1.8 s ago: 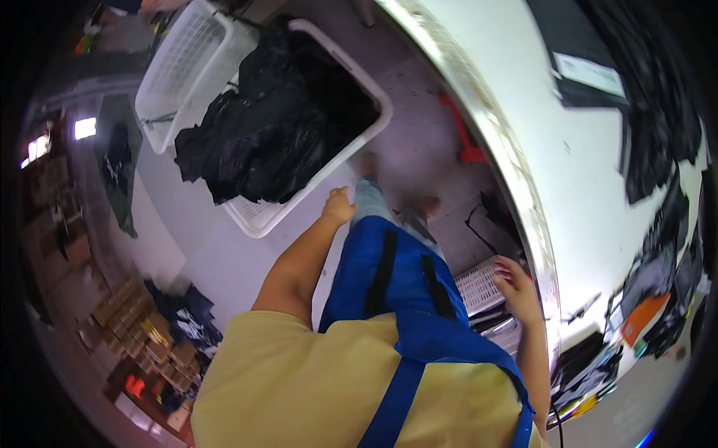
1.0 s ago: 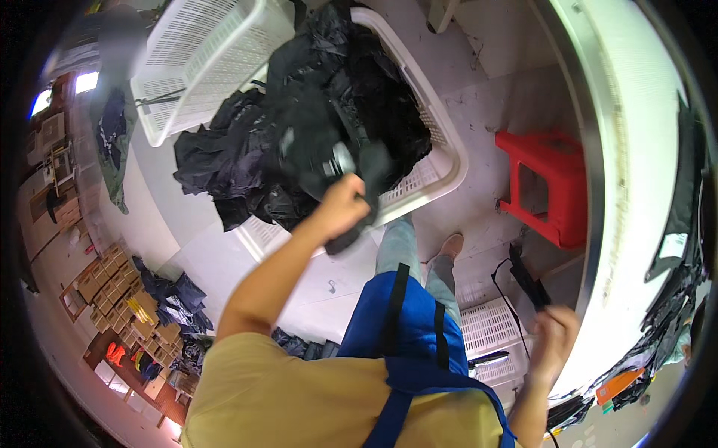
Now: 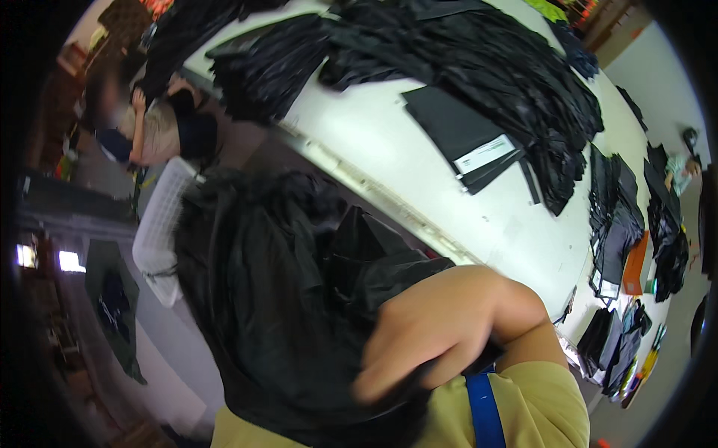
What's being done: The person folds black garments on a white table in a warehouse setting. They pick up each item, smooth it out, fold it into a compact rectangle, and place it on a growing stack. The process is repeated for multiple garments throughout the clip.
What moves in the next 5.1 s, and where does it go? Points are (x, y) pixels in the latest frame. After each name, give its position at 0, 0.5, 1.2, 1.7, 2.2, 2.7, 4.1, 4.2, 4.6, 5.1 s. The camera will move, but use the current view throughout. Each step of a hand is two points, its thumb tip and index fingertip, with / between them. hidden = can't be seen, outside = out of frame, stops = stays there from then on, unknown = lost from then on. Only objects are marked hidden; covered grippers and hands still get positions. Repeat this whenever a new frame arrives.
black hooded rain jacket: (297, 302) (545, 108) (513, 134) (537, 152) (557, 163) (558, 160) (523, 182) (529, 183) (534, 185) (523, 187)
left hand: (188, 220)/(197, 209) (560, 30)/(567, 14) (453, 115)/(466, 105) (455, 279)/(465, 272) (554, 236)/(564, 233) (560, 278)/(568, 264) (455, 263)/(457, 259) (465, 253)/(461, 251) (484, 238)/(473, 236) (462, 236)/(458, 229)
right hand: (424, 396)/(363, 399) (586, 197)/(572, 197) (537, 257)/(525, 250) (574, 282)/(538, 255) (547, 289)/(530, 288) (564, 254)/(562, 242) (563, 287)/(569, 279) (567, 284)/(572, 274) (521, 284)/(528, 267) (514, 281)/(521, 265)

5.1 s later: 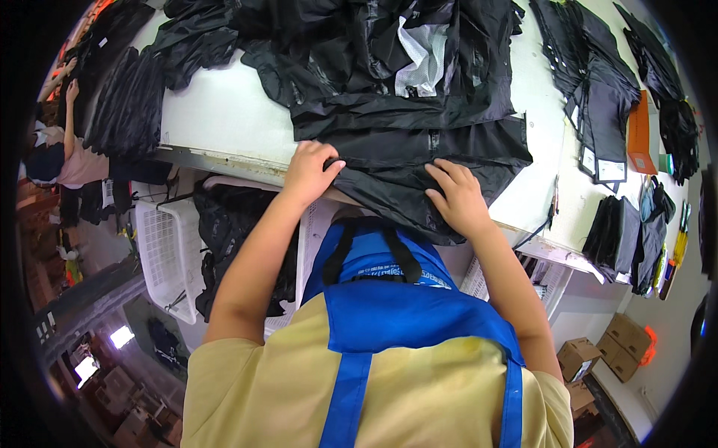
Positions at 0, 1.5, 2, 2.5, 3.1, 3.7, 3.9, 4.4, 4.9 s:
black hooded rain jacket: (393, 67) (374, 63) (379, 67) (379, 63) (371, 46) outside outside (356, 0) (361, 15)
left hand: (341, 164)/(333, 158) (404, 180)/(417, 139) (414, 197)/(429, 163) (406, 173)/(410, 146) (415, 160)/(408, 153) (414, 150)/(410, 140) (408, 154)/(404, 139) (396, 142)/(396, 119) (392, 152)/(393, 143)
right hand: (434, 192)/(434, 168) (426, 189)/(421, 151) (476, 195)/(464, 158) (438, 163)/(456, 154) (423, 179)/(422, 157) (426, 156)/(421, 131) (424, 147)/(423, 119) (435, 127)/(435, 118) (436, 135)/(425, 122)

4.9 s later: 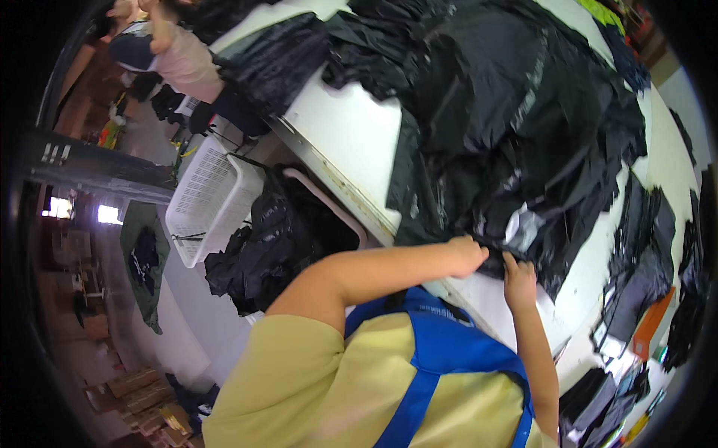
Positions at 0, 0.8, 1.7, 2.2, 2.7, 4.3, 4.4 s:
black hooded rain jacket: (510, 140) (506, 177) (499, 183) (503, 185) (501, 190) (486, 206) (481, 207)
thread snips on a black cord: (563, 347) (563, 347) (563, 347) (563, 347) (563, 347) (583, 342) (580, 338)
left hand: (471, 262)/(475, 254) (450, 242)/(456, 235) (493, 279)/(494, 273) (506, 285)/(499, 280) (459, 256)/(453, 255) (409, 234)/(399, 211) (390, 227)/(371, 205)
right hand: (509, 267)/(506, 253) (494, 280)/(501, 267) (522, 288)/(519, 280) (519, 290)/(522, 283) (526, 292)/(531, 289) (576, 343)/(578, 342) (575, 341)/(577, 339)

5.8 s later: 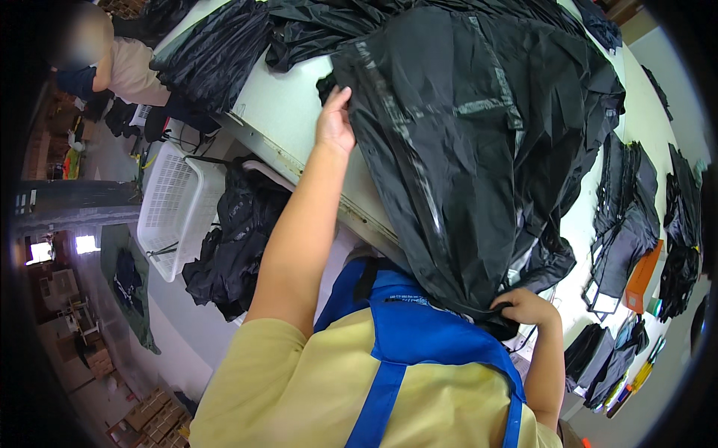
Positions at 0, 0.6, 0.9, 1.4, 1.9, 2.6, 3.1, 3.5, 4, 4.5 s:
black hooded rain jacket: (471, 157) (506, 165) (501, 167) (517, 174) (522, 198) (541, 236) (542, 240) (548, 233) stops
thread snips on a black cord: hidden hidden hidden hidden (552, 306) (552, 306) (591, 294) (539, 286) (527, 283) (545, 286)
left hand: (351, 90)/(355, 76) (531, 113)/(546, 89) (346, 114)/(322, 98) (408, 219)/(399, 171) (440, 243)/(456, 211) (465, 267)/(475, 254) (475, 280)/(505, 255) (483, 286)/(510, 259) (482, 285)/(508, 265) (481, 290)/(508, 267)
right hand: (503, 314)/(493, 308) (539, 223)/(541, 211) (594, 227)/(600, 216) (457, 207)/(469, 194) (501, 254)/(505, 242) (573, 268)/(583, 264) (585, 291)/(590, 284) (528, 290)/(548, 259) (520, 293)/(539, 267) (528, 293)/(548, 265)

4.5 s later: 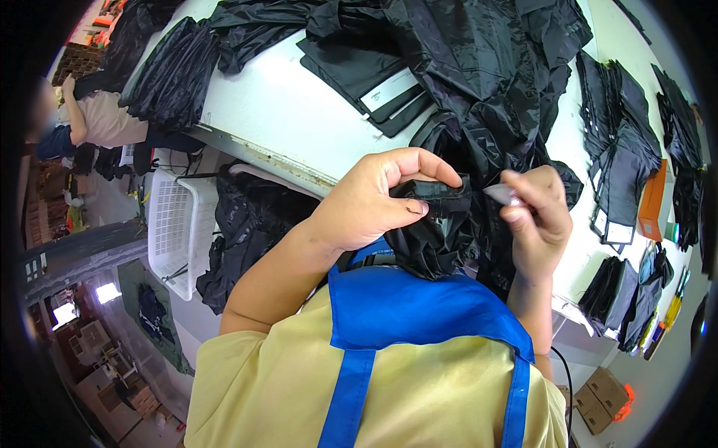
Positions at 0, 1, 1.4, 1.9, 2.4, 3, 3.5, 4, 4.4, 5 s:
black hooded rain jacket: (488, 129) (489, 131) (486, 127) (496, 122) (474, 114) (463, 112) (454, 142) (443, 116) (452, 99) (452, 93)
thread snips on a black cord: (507, 196) (487, 199) (592, 232) (572, 244) stops
left hand: (428, 216)/(455, 184) (415, 217)/(445, 186) (396, 193)/(409, 161) (412, 202)/(445, 202) (381, 169)/(378, 162) (256, 141)/(251, 115) (254, 123)/(245, 97) (369, 135)/(364, 123) (424, 88)/(406, 55) (441, 108)/(428, 116)
right hand: (492, 211)/(506, 172) (490, 215)/(495, 181) (583, 234)/(586, 233) (436, 229)/(441, 179) (439, 200)/(436, 143) (447, 186)/(484, 134) (463, 224)/(468, 206) (487, 115)/(487, 96) (447, 167)/(434, 136) (468, 148)/(464, 97)

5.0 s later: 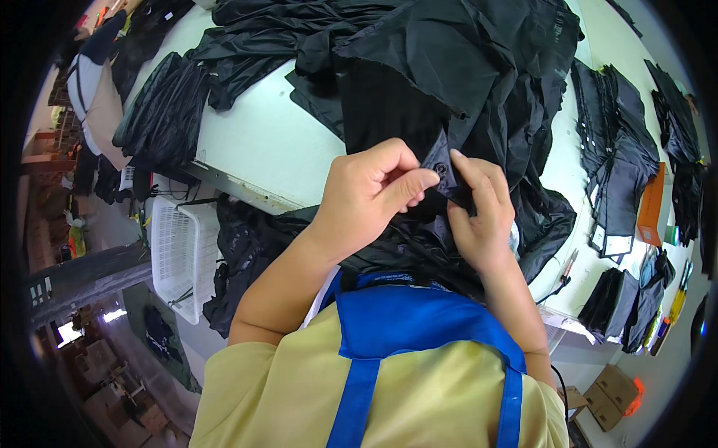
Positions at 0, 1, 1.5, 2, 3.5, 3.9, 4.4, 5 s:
black hooded rain jacket: (443, 151) (463, 182) (497, 200) (483, 193) (451, 149) (463, 150) (474, 174) (473, 182)
thread snips on a black cord: (570, 264) (570, 264) (571, 258) (597, 237) (398, 268) (505, 150) (483, 153) (484, 160)
left hand: (431, 175)/(418, 181) (464, 173)/(450, 190) (489, 195)/(481, 208) (486, 246)/(472, 254) (404, 101)/(400, 62) (411, 164)/(432, 115) (427, 150)/(453, 146) (428, 162)/(456, 161)
right hand: (460, 201)/(455, 154) (512, 202)/(491, 193) (566, 255)/(580, 255) (588, 242)/(594, 225) (407, 275)/(396, 258) (497, 164)/(496, 140) (460, 170)/(480, 144) (462, 173)/(484, 151)

